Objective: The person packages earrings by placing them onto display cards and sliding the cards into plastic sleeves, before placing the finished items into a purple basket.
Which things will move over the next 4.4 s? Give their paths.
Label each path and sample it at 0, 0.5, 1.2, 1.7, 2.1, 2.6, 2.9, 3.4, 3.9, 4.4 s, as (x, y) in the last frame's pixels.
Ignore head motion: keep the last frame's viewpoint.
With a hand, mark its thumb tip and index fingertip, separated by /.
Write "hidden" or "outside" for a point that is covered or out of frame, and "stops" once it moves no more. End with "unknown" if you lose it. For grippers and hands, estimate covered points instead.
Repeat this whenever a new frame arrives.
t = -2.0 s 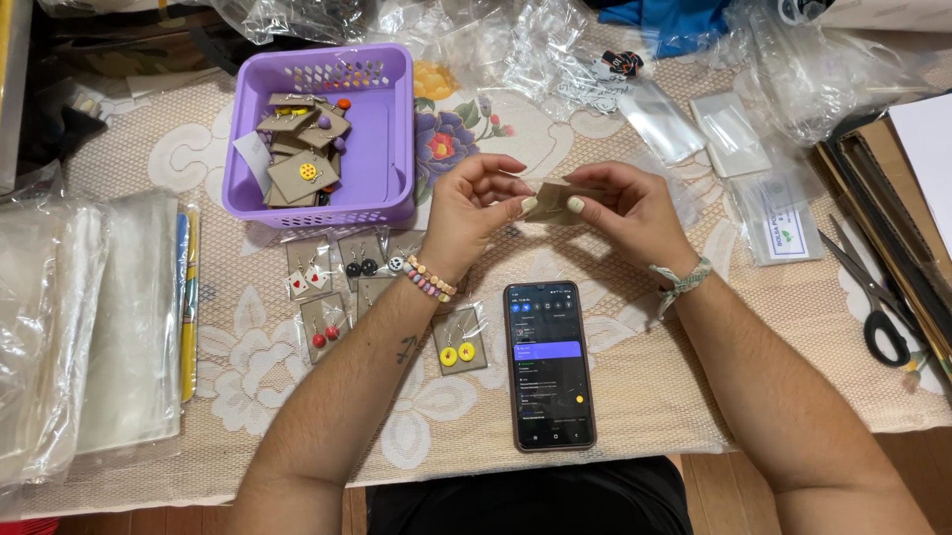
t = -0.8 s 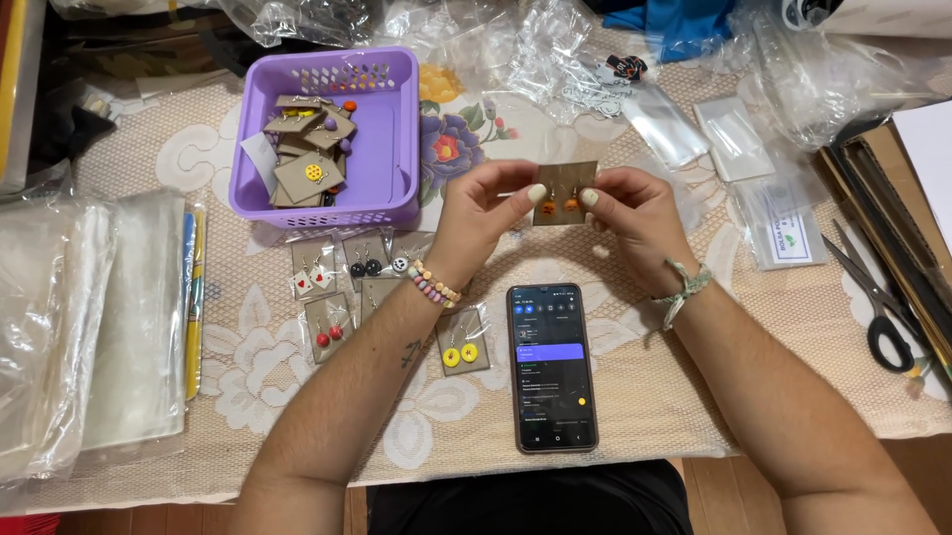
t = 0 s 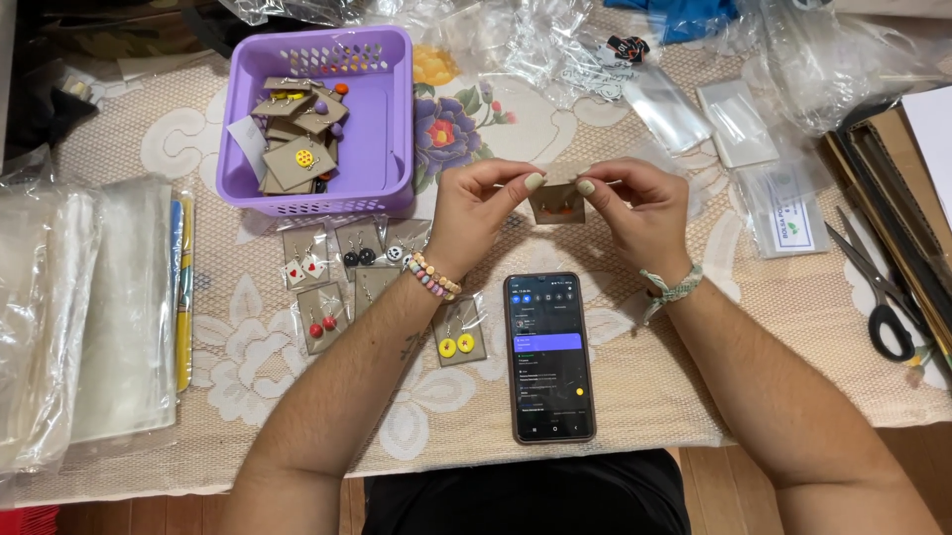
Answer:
sleeved card with orange pumpkin earrings: (558, 202) (551, 201) (537, 203) (542, 200) (543, 201) (527, 191) (294, 88) (18, 35) outside outside
left hand: (537, 175)/(538, 165) (534, 171)/(531, 153) (519, 171)/(502, 137) (529, 178)/(532, 161) (533, 184)/(535, 174) (510, 177)/(520, 166) (276, 73)/(282, 48) outside outside outside
right hand: (577, 182)/(586, 173) (573, 185)/(583, 186) (559, 194)/(562, 176) (568, 185)/(573, 181) (564, 192)/(564, 179) (576, 173)/(578, 146) (401, 165)/(389, 122) (269, 184)/(270, 112) (327, 138)/(309, 107) (345, 87)/(297, 67)

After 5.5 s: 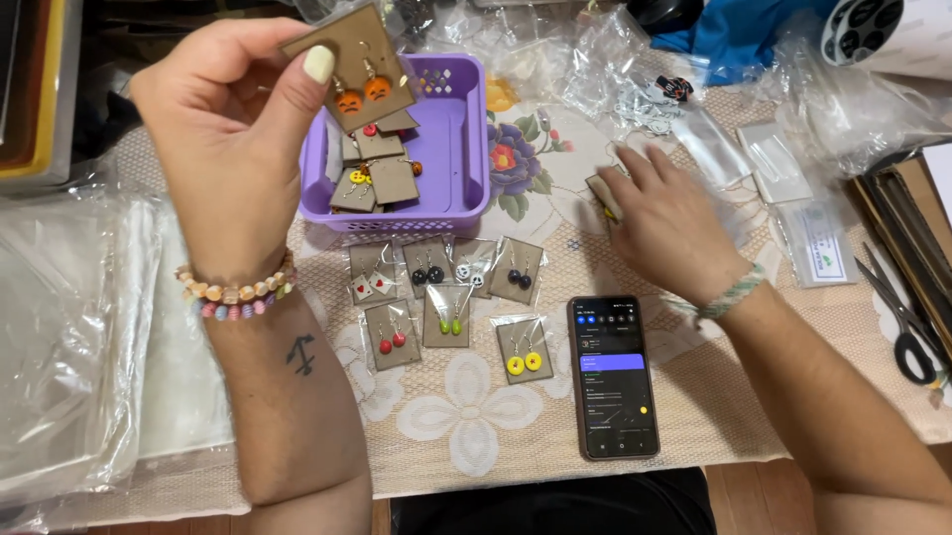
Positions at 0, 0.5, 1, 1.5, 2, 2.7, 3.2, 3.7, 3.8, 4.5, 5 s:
sleeved card with orange pumpkin earrings: (354, 71) (317, 59) (302, 69) (306, 72) (326, 67) (337, 67) (311, 68) (311, 72) (314, 72) (324, 77) (324, 75)
bunch of earring cards with purple and yellow beads: (605, 195) (634, 217) stops
bunch of earring cards with orange and red beads: hidden hidden hidden hidden (595, 116) (637, 212) (621, 212) stops
bunch of earring cards with red-and-white ball earrings: (375, 140) (375, 140) (375, 140) (375, 140) (375, 140) (375, 140) (375, 140) (364, 145) stops
left hand: (328, 48)/(315, 34) (284, 41)/(273, 29) (267, 44)/(256, 27) (274, 51)/(257, 33) (295, 41)/(277, 28) (306, 41)/(284, 27) (277, 39)/(268, 34) (277, 49)/(271, 30) (282, 45)/(268, 65) (291, 48)/(285, 53) (293, 45)/(287, 58)
right hand: (614, 221)/(594, 173) (336, 182)/(370, 136) (380, 169)/(375, 152) (392, 123)/(395, 129) (609, 123)/(584, 113) (652, 191)/(650, 166) (371, 186)/(367, 115) (329, 149)/(358, 109) (336, 148)/(363, 114) (375, 156)/(389, 145) (342, 127)/(348, 128)

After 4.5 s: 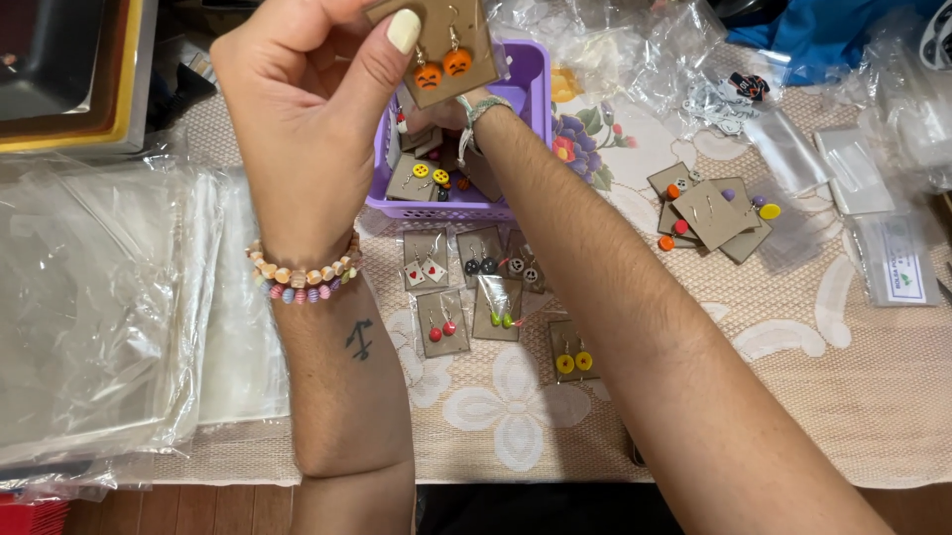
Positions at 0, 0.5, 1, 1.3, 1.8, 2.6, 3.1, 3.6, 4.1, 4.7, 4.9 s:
sleeved card with orange pumpkin earrings: (437, 49) (438, 47) (453, 49) (485, 51) (483, 53) (438, 43) (438, 47) (436, 46) (440, 46) (454, 42) (458, 42)
bunch of earring cards with red-and-white ball earrings: (415, 128) (418, 130) (622, 74) (771, 184) (702, 226) stops
bunch of earring cards with yellow button earrings: (415, 178) (415, 178) (415, 178) (415, 178) (415, 178) (411, 179) (414, 170) (411, 168) (490, 112) (755, 220) (743, 233)
left hand: (409, 17)/(402, 22) (412, 14)/(403, 27) (426, 12)/outside (464, 23)/(450, 9) (466, 26)/(453, 12) (413, 23)/(404, 4) (414, 25)/(408, 8) (411, 23)/(404, 5) (416, 22)/(407, 6) (429, 19)/(411, 4) (433, 19)/(411, 3)
right hand: (434, 138)/(447, 128) (404, 106)/(410, 108) (595, 91)/(598, 63) (745, 195)/(738, 162) (731, 183)/(754, 138) (412, 192)/(424, 147) (412, 194)/(429, 156) (412, 185)/(412, 165) (495, 108)/(488, 101) (761, 227)/(745, 210) (751, 245)/(731, 215)

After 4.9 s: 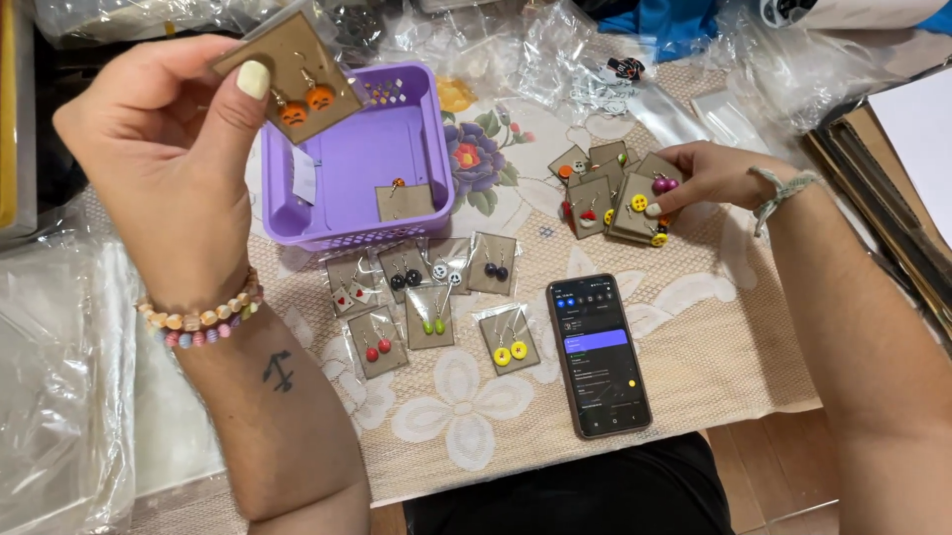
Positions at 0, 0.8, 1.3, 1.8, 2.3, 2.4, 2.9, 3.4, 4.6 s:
sleeved card with orange pumpkin earrings: (296, 77) (255, 85) (243, 87) (281, 87) (345, 90) (359, 99) (373, 155) (157, 104) (136, 110)
card with amber bead earrings: (405, 202) (405, 202) (405, 202) (497, 132) (698, 237) (683, 242) stops
small green-and-white paper label: (303, 175) (303, 175) (303, 175) (303, 175) (303, 175) (303, 175) (303, 175) (303, 175) (343, 174)
left hand: (261, 61)/(243, 49) (221, 63)/(210, 43) (206, 63)/(196, 80) (248, 64)/(226, 48) (323, 71)/(309, 57) (335, 82)/(323, 59) (371, 133)/(353, 126) (107, 86)/(84, 91) (85, 84)/(62, 119)
right hand: (658, 213)/(638, 189) (402, 212)/(358, 195) (411, 204)/(392, 205) (520, 123)/(511, 111) (703, 220)/(691, 212) (689, 206)/(685, 190) (387, 105)/(379, 97) (303, 163)/(283, 161) (344, 169)/(340, 161)

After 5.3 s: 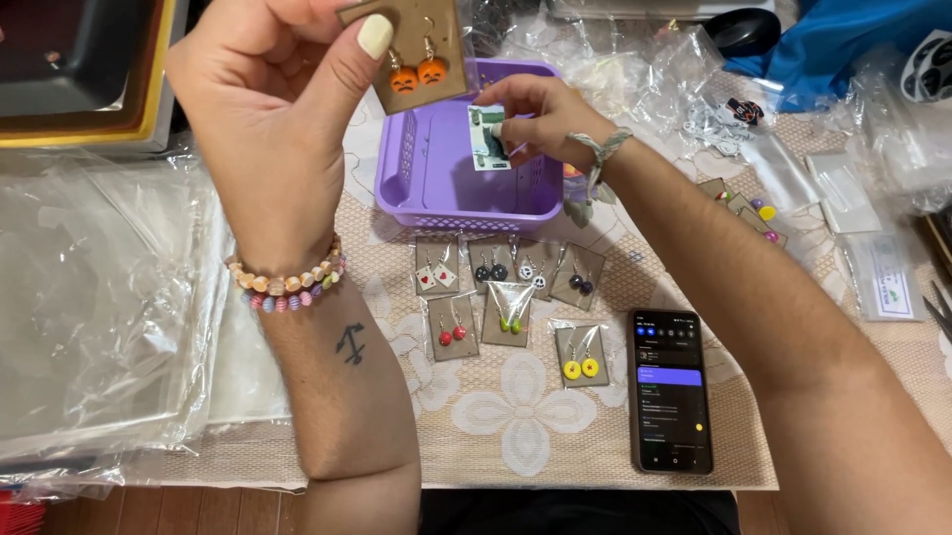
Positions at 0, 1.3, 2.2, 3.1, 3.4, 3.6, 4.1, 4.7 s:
sleeved card with orange pumpkin earrings: (415, 53) (511, 140) (436, 164) (444, 94) (438, 99) (439, 88) stops
left hand: (385, 22)/(348, 34) (524, 112)/(507, 113) (399, 50)/(376, 34) (406, 58)/(390, 42) (403, 59)/(388, 57) (397, 53)/(385, 57) (351, 51)/(354, 65) (376, 168)/(372, 156)
right hand: (502, 131)/(478, 108) (535, 120)/(536, 102) (438, 145)/(444, 145) (456, 69)/(456, 67) (451, 70)/(459, 70) (460, 192)/(470, 197) (516, 317)/(523, 278) (534, 338)/(533, 291)

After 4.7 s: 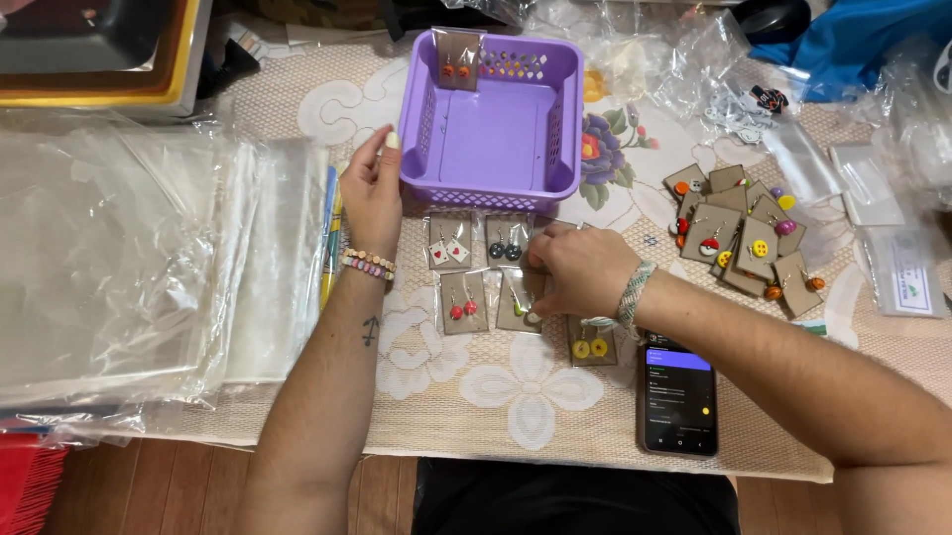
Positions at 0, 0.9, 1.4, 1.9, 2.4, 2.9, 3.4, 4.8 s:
sleeved card with green earrings: (519, 302) (513, 306) (529, 221) (549, 239) (505, 141) (498, 69) (496, 64) (454, 75)
left hand: (387, 139)/(384, 128) (406, 147)/(404, 134) (413, 160)/(389, 125) (550, 255)/(552, 231) (436, 180)/(420, 150) (385, 164)/(369, 141) (386, 158)/(374, 142) (387, 157)/(380, 141)
right hand: (536, 314)/(538, 269) (525, 278)/(514, 274) (572, 209)/(563, 190) (577, 230)/(563, 221) (535, 133)/(532, 124) (515, 48)/(512, 45) (513, 44)/(512, 40) (469, 49)/(465, 53)

